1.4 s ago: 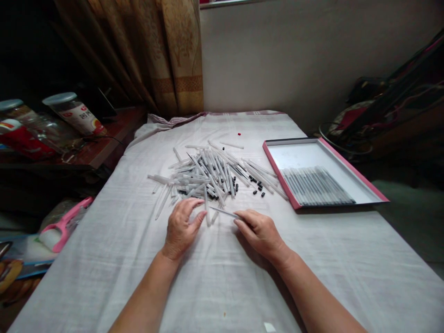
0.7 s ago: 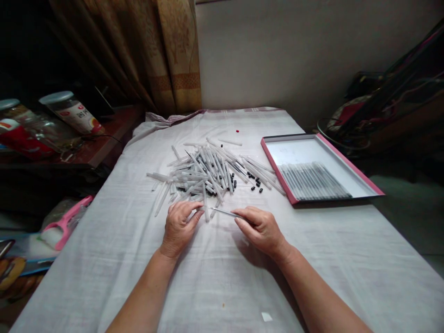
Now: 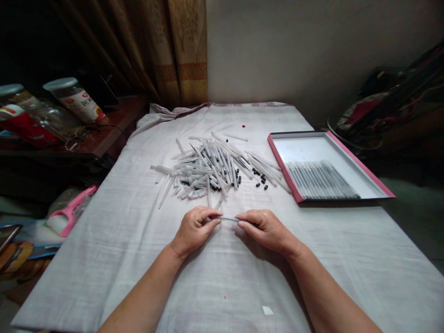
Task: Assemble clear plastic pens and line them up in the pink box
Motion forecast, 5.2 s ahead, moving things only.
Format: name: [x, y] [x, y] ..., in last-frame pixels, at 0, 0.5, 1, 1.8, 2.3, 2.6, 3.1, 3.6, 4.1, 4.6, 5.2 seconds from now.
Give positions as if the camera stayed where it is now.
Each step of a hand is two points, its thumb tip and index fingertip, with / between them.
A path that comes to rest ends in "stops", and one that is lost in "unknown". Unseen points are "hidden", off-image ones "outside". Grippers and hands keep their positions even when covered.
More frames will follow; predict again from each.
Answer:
clear plastic pen: [230, 219] [230, 218] [351, 154] [344, 179] [346, 179] stops
left hand: [220, 219]/[222, 216] [219, 218]/[223, 215] [213, 207]/[214, 196] [212, 206]/[214, 198] [211, 206]/[213, 198] [212, 206]/[214, 199] [210, 204]/[214, 202] [210, 206]/[215, 202] [210, 209]/[214, 202] [208, 206]/[210, 199] [207, 206]/[212, 198]
right hand: [239, 223]/[232, 224] [237, 222]/[231, 225] [342, 166]/[340, 164] [344, 172]/[340, 168] [332, 171]/[322, 166] [322, 165]/[315, 160] [247, 176]/[248, 174] [252, 176]/[250, 176] [225, 205]/[220, 199] [250, 173]/[251, 174] [264, 168]/[262, 169]

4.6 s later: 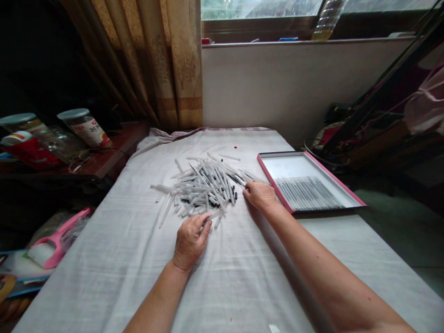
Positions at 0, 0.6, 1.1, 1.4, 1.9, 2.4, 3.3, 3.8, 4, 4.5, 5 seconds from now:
clear plastic pen: [210, 219] [210, 217] [213, 215] [213, 217] [217, 222] [215, 221] [219, 223] [222, 226] [223, 225] [224, 227] [227, 230]
thin black ink refill: hidden [249, 182] [247, 202] [239, 207] [229, 215] hidden hidden hidden hidden hidden hidden
small black end cap: hidden hidden hidden hidden hidden hidden [242, 217] [237, 221] [235, 222] [234, 226] [236, 229]
left hand: [209, 221]/[212, 215] [209, 222]/[213, 214] [208, 221]/[213, 212] [209, 223]/[215, 213] [216, 226]/[218, 218] [214, 225]/[215, 220] [216, 229]/[219, 223] [219, 230]/[222, 225] [220, 231]/[223, 225] [220, 233]/[224, 228] [221, 235]/[225, 232]
right hand: [246, 189]/[246, 190] [257, 184]/[256, 185] [270, 191]/[271, 193] [263, 193]/[263, 195] [247, 202]/[245, 204] [240, 213]/[233, 203] [243, 215]/[239, 211] [237, 220]/[235, 218] [236, 221]/[233, 219] [237, 226]/[232, 225] [237, 227]/[238, 237]

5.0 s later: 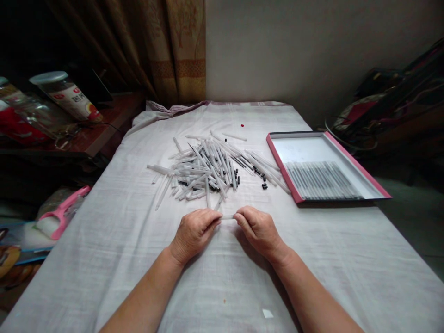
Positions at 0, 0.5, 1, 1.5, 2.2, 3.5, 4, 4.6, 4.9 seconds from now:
clear plastic pen: [225, 217] [223, 216] [224, 215] [225, 218] [224, 216] [194, 208] [195, 215] [196, 203] [200, 205]
small black end cap: [234, 216] [233, 215] [234, 214] [234, 215] [233, 215] hidden [199, 234] hidden hidden
left hand: [218, 222]/[223, 219] [218, 220]/[222, 216] [218, 222]/[222, 217] [220, 223]/[224, 218] [218, 221]/[222, 217] [205, 204]/[204, 197] [192, 197]/[201, 198] [202, 201]/[206, 199] [208, 204]/[209, 201]
right hand: [235, 215]/[236, 224] [236, 217]/[232, 214] [236, 214]/[233, 218] [236, 213]/[238, 226] [236, 216]/[232, 217] [248, 200]/[243, 213] [224, 220]/[223, 228] [240, 185]/[237, 186] [242, 183]/[239, 175]

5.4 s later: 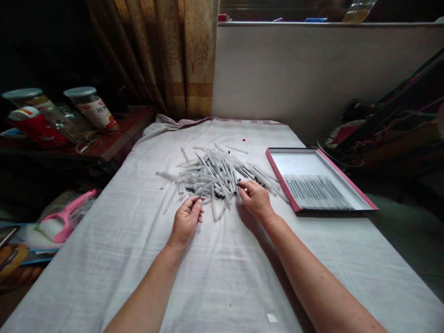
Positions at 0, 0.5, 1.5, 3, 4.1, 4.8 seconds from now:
clear plastic pen: [197, 203] [184, 199] [221, 218] [237, 228] [233, 227] [274, 196]
left hand: [203, 200]/[203, 199] [191, 195]/[192, 194] [224, 221]/[227, 214] [232, 233]/[238, 226] [232, 230]/[231, 222] [223, 223]/[226, 220]
right hand: [239, 188]/[234, 186] [208, 201]/[208, 202] [256, 190]/[261, 191] [238, 232]/[232, 235] [238, 226]/[242, 237] [282, 185]/[275, 189]

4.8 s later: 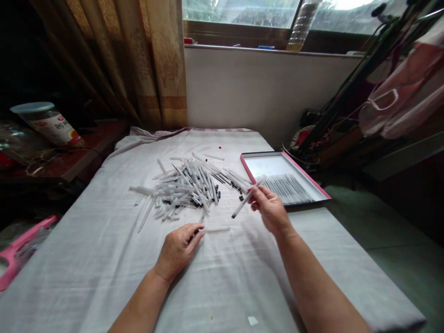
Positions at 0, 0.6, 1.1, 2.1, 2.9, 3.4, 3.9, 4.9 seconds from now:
clear plastic pen: [246, 200] [303, 178] [299, 185] [303, 188] stops
clear pen barrel: [215, 229] [216, 234] [216, 236] [179, 214] [197, 219] [209, 222] [204, 206] [197, 212]
left hand: [202, 233]/[205, 229] [200, 230]/[203, 229] [201, 230]/[204, 228] [178, 217]/[178, 215] [182, 219]/[180, 216] [197, 229]/[201, 224] [198, 209]/[201, 206] [196, 217]/[196, 214]
right hand: [250, 188]/[247, 193] [301, 179]/[302, 176] [300, 181]/[297, 180] [250, 185]/[246, 182] [230, 196]/[228, 197] [237, 191]/[236, 188] [234, 189]/[236, 189] [237, 193]/[239, 195]

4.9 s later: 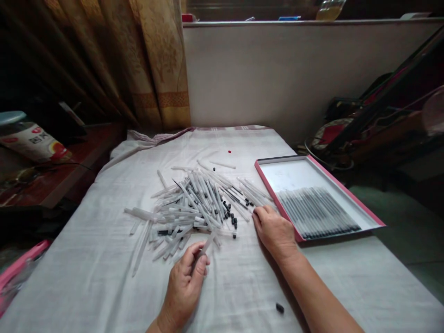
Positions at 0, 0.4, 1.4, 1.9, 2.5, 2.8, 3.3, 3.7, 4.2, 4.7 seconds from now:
clear pen barrel: [205, 246] [205, 257] outside [225, 284] [188, 223] [227, 268] [221, 247] [224, 252] [223, 254] [230, 256]
thin black ink refill: hidden [263, 197] hidden hidden [280, 242] [267, 227] [259, 241] [254, 243] [241, 249] hidden
small black end cap: [280, 308] [280, 308] outside [233, 290] [236, 238] stops
left hand: [205, 257]/[204, 246] [210, 264]/[209, 255] outside [229, 301]/[232, 290] [198, 225]/[197, 216] [229, 276]/[228, 272] [219, 257]/[224, 244] [220, 260]/[226, 247] [222, 262]/[225, 247] [226, 265]/[228, 255]
right hand: [255, 214]/[257, 216] [273, 215]/[271, 202] [276, 239]/[266, 230] [274, 239]/[266, 234] [294, 243]/[282, 229] [292, 228]/[282, 226] [289, 231]/[280, 233] [283, 232]/[276, 235] [266, 238]/[257, 238] [236, 261]/[228, 246]

